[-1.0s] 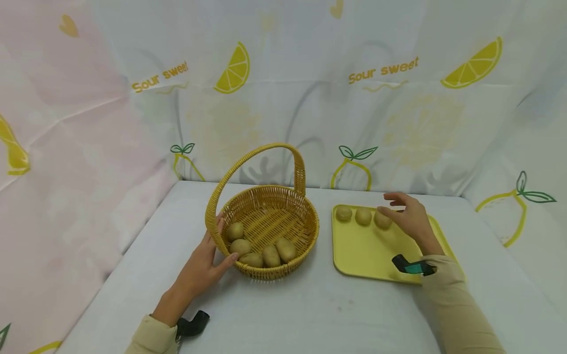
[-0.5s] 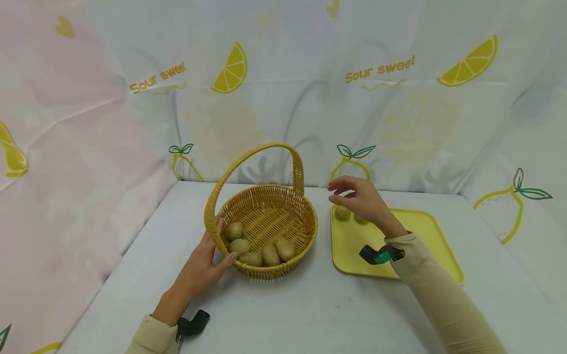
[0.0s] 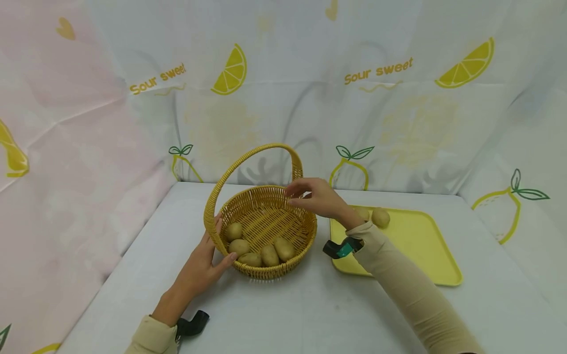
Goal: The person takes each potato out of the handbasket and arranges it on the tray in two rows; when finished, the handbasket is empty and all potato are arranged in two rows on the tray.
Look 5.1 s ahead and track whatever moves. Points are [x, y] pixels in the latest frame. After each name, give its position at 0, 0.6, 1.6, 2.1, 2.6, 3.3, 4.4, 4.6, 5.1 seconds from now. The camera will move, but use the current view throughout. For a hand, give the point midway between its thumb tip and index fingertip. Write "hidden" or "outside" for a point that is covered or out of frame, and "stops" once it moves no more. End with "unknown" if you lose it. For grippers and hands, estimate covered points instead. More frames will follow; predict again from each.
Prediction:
round potato: [233, 231] [233, 231] [234, 231] [242, 231] [244, 223] [248, 211] [269, 211] [274, 212] [289, 213]
right hand: [282, 199] [249, 210] [232, 230] [235, 231] [236, 226] [239, 213] [260, 214] [265, 213] [280, 215]

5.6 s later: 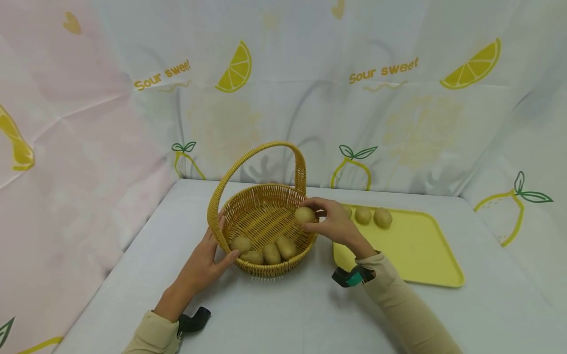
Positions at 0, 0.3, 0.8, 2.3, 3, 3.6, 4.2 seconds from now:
round potato: [305, 216] [313, 215] [334, 213] [385, 206] [398, 207] [403, 214] [402, 222]
right hand: [295, 216] [305, 216] [326, 214] [377, 205] [391, 205] [396, 212] [397, 219]

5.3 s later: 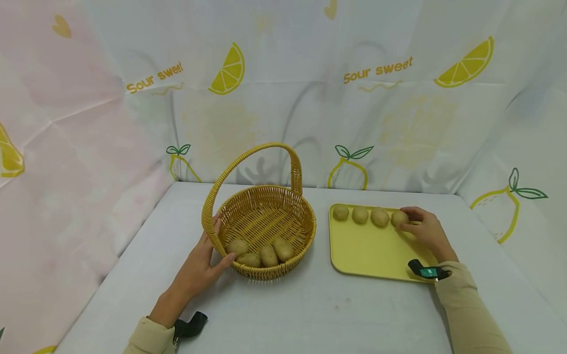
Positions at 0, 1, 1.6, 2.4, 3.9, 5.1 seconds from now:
right hand: [395, 218] [339, 193] [291, 194] [252, 220] [234, 248] [231, 240]

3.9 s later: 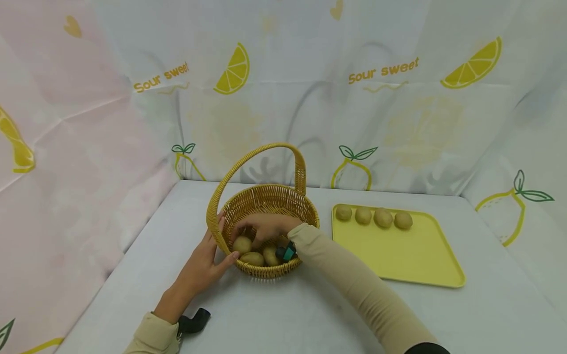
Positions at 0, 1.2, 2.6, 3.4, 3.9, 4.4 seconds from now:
round potato: [242, 245] [242, 238] [253, 217] [269, 209] [286, 209] [308, 212]
right hand: [238, 246] [235, 239] [245, 218] [259, 212] [277, 211] [301, 213]

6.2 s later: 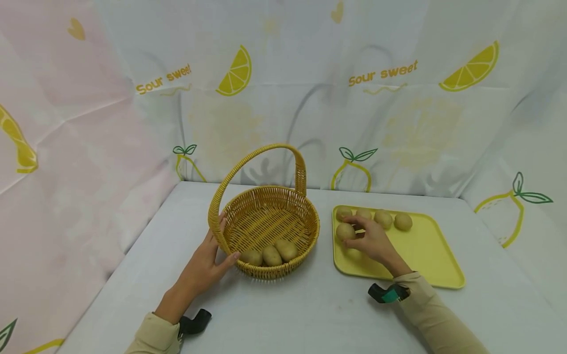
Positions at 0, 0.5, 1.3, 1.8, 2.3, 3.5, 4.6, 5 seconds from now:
oblong potato: [286, 250] [286, 250] [286, 250] [286, 250] [286, 250] [268, 234] [273, 214] [278, 211]
right hand: [339, 232] [339, 233] [341, 230] [321, 219] [282, 228] [261, 236] [264, 217] [269, 214]

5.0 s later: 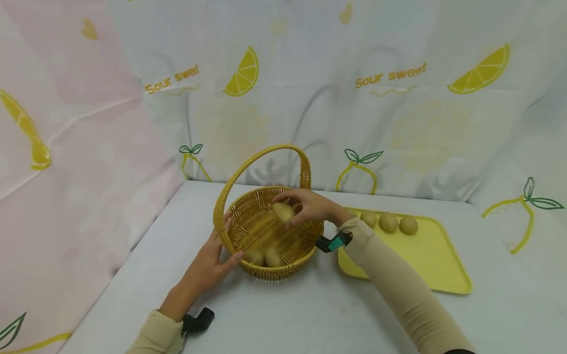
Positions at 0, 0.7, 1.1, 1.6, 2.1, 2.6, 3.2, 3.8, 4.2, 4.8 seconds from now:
oblong potato: [283, 212] [300, 210] [308, 214] [321, 216] [330, 219] [341, 225] [351, 228] [362, 231] [368, 231] [370, 238]
right hand: [275, 215] [290, 213] [297, 215] [311, 218] [320, 221] [330, 225] [341, 228] [353, 231] [358, 231] [362, 236]

